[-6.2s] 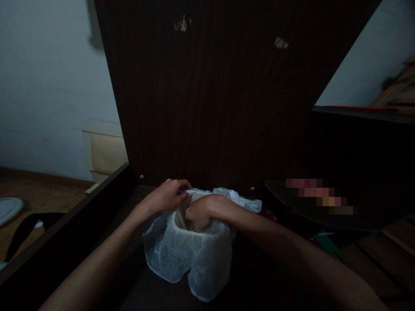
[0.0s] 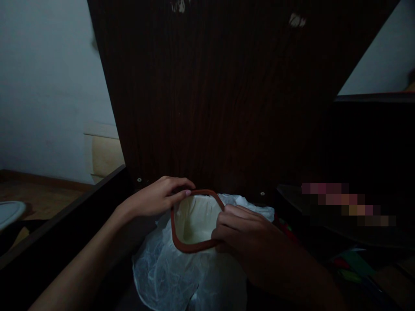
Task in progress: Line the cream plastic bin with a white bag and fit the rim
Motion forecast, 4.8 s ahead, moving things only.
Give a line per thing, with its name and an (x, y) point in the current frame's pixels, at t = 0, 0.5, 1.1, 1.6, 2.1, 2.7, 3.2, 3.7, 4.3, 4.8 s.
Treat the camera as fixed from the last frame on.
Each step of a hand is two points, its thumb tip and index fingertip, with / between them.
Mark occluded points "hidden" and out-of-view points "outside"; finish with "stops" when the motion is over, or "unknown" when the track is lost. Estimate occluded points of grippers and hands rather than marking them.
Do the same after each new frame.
white plastic liner bag: (192, 261) (192, 261) (192, 261) (192, 261) (192, 261) (192, 261) (198, 262) (201, 257) (200, 255) (205, 254)
left hand: (192, 191)/(198, 191) (188, 237)/(203, 195) (186, 257)/(202, 198) (183, 255)/(200, 198) (183, 262)/(198, 194) (182, 257)/(196, 193) (187, 255)/(177, 194) (166, 238)/(167, 237) (203, 272)/(176, 206) (180, 252)/(181, 222)
right hand: (222, 240)/(220, 253) (235, 218)/(226, 222) (230, 220)/(219, 203) (226, 253)/(216, 197) (225, 256)/(217, 199) (223, 256)/(219, 198) (221, 269)/(238, 220) (226, 282)/(231, 288) outside (253, 243)/(239, 227)

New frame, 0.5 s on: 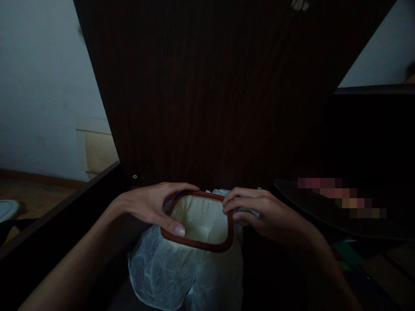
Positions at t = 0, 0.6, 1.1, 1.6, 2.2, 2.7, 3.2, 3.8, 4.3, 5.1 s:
white plastic liner bag: (192, 261) (192, 261) (192, 261) (192, 261) (192, 261) (195, 258) (198, 253) (197, 251) (201, 250) (191, 256)
left hand: (184, 234)/(200, 191) (182, 254)/(199, 195) (179, 253)/(197, 194) (179, 259)/(195, 190) (178, 254)/(193, 189) (183, 252)/(173, 191) (162, 235)/(163, 234) (199, 268)/(172, 203) (177, 248)/(177, 219) (159, 213)/(160, 204)
right hand: (232, 214)/(223, 218) (227, 216)/(216, 199) (222, 249)/(213, 193) (222, 252)/(214, 195) (220, 252)/(217, 194) (218, 264)/(235, 216) (223, 277)/(228, 282) outside/(190, 306) (250, 238)/(236, 223) (224, 257)/(220, 241)

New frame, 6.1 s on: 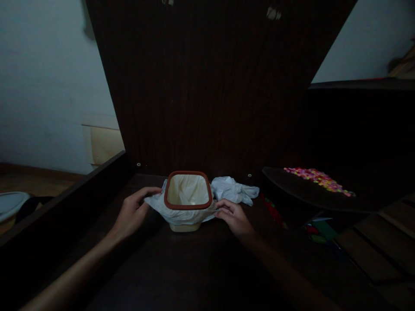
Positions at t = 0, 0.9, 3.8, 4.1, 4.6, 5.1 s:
cream plastic bin: (187, 205) (187, 205) (156, 212) (137, 192) (150, 180) (157, 177)
white plastic liner bag: (185, 207) (190, 211) (157, 217) (138, 196) (151, 183) (159, 180)
brown plastic bin rim: (188, 190) (188, 190) (156, 198) (134, 177) (148, 167) (156, 165)
folded purple cloth: hidden hidden (184, 185) (184, 185) (198, 189) (201, 190)
left hand: (156, 198)/(162, 194) (161, 200)/(159, 203) (159, 233)/(158, 203) (145, 206)/(140, 186) (155, 190)/(140, 167) (161, 186)/(152, 165)

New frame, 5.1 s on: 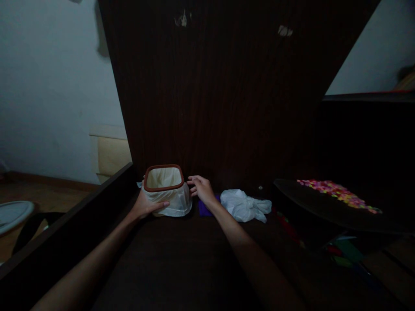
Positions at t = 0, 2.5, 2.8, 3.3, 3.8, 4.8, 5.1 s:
left hand: (170, 201)/(159, 177) (173, 199)/(168, 178) (173, 196)/(168, 180) (171, 201)/(159, 182) (165, 215)/(148, 187) (206, 243)/(210, 221) (202, 260)/(204, 234)

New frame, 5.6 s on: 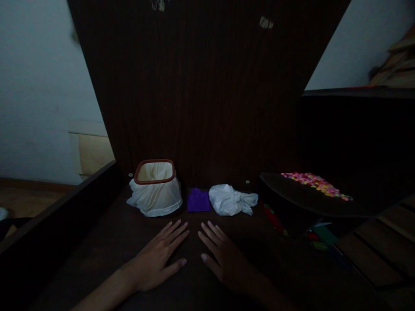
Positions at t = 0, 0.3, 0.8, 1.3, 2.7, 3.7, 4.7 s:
cream plastic bin: (157, 187) (157, 187) (157, 187) (157, 187) (157, 187) (163, 192) (210, 240)
white plastic liner bag: (156, 192) (156, 192) (156, 192) (156, 192) (156, 192) (164, 197) (208, 254)
brown plastic bin rim: (155, 171) (155, 171) (155, 171) (155, 171) (155, 171) (160, 174) (210, 224)
left hand: (183, 263)/(192, 233) (183, 263)/(193, 231) (181, 264)/(192, 233) (181, 263)/(192, 233) (153, 209)/(153, 190) (150, 194)/(157, 189) (199, 257)/(216, 256)
right hand: (203, 258)/(196, 234) (202, 257)/(197, 233) (203, 258)/(197, 232) (203, 257)/(197, 233) (203, 259)/(196, 234) (202, 255)/(198, 231) (210, 265)/(227, 195)

